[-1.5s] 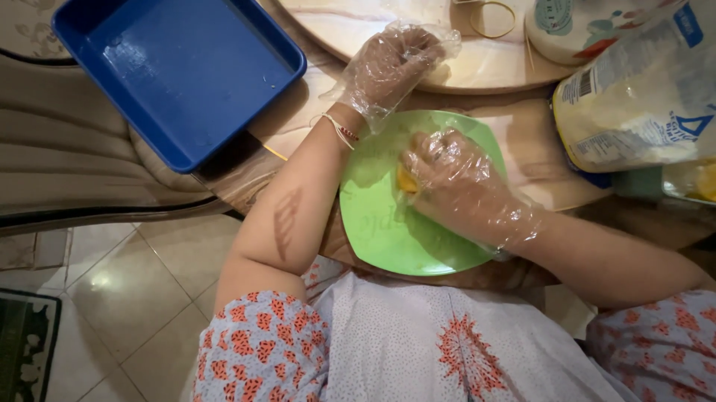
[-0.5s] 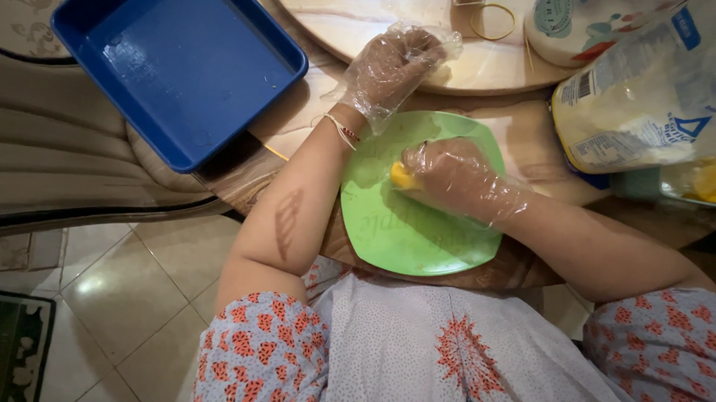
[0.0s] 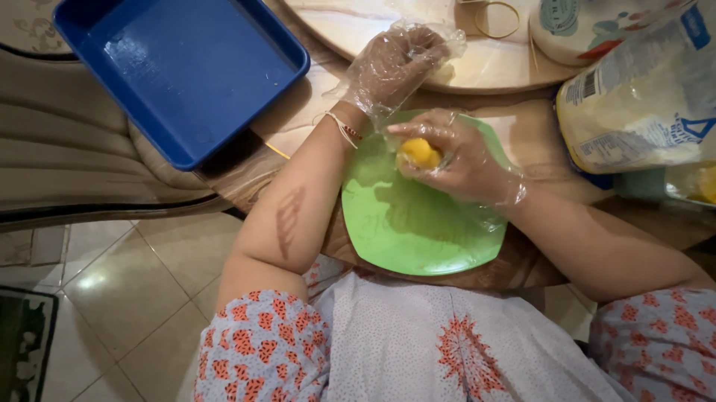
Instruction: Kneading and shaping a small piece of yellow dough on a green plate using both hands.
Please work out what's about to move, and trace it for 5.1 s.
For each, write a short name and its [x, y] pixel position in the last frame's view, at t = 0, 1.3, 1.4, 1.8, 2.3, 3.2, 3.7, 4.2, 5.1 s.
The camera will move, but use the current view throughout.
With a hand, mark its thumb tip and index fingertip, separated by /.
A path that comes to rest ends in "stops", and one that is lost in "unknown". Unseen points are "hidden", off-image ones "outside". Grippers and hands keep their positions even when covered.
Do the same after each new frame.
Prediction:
yellow dough lump: [420, 153] hidden hidden [432, 179] [418, 166] [438, 162] [442, 144] [434, 151] [418, 164]
right hand: [399, 166]/[391, 131] [399, 153]/[388, 127] [398, 159]/[394, 128] [399, 163]/[398, 119] [406, 166]/[416, 150] [429, 149]/[427, 136] [440, 147]/[424, 141] [416, 151]/[430, 155] [423, 172]/[423, 153]

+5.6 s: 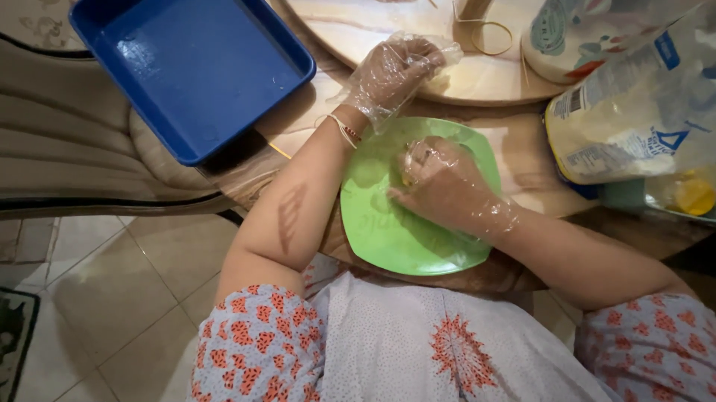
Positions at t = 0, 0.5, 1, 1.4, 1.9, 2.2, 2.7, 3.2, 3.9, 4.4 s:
yellow dough lump: [408, 173] [410, 166] [422, 169] [430, 166] [429, 172] [430, 172] [415, 173] [420, 150] [433, 155] [435, 169]
right hand: [390, 193]/[403, 161] [399, 162]/[425, 163] [410, 159]/[416, 155] [420, 142]/[417, 142] [414, 157]/[407, 133] [420, 135]/[425, 97] [399, 171]/[417, 152] [408, 147]/[426, 149] [411, 151]/[418, 107] [433, 141]/[468, 153]

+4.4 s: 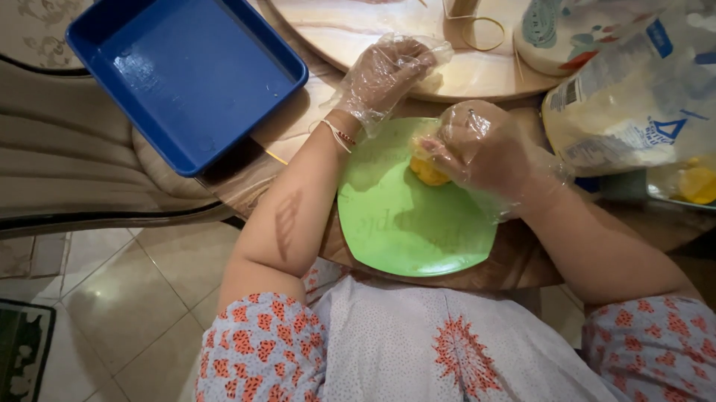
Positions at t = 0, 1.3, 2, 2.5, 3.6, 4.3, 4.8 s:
right hand: [426, 140]/[462, 150] [426, 134]/[443, 143] [423, 141]/[435, 136] [432, 141]/[433, 133] [423, 147]/[430, 128] [416, 143]/[426, 132] [426, 147]/[413, 138]

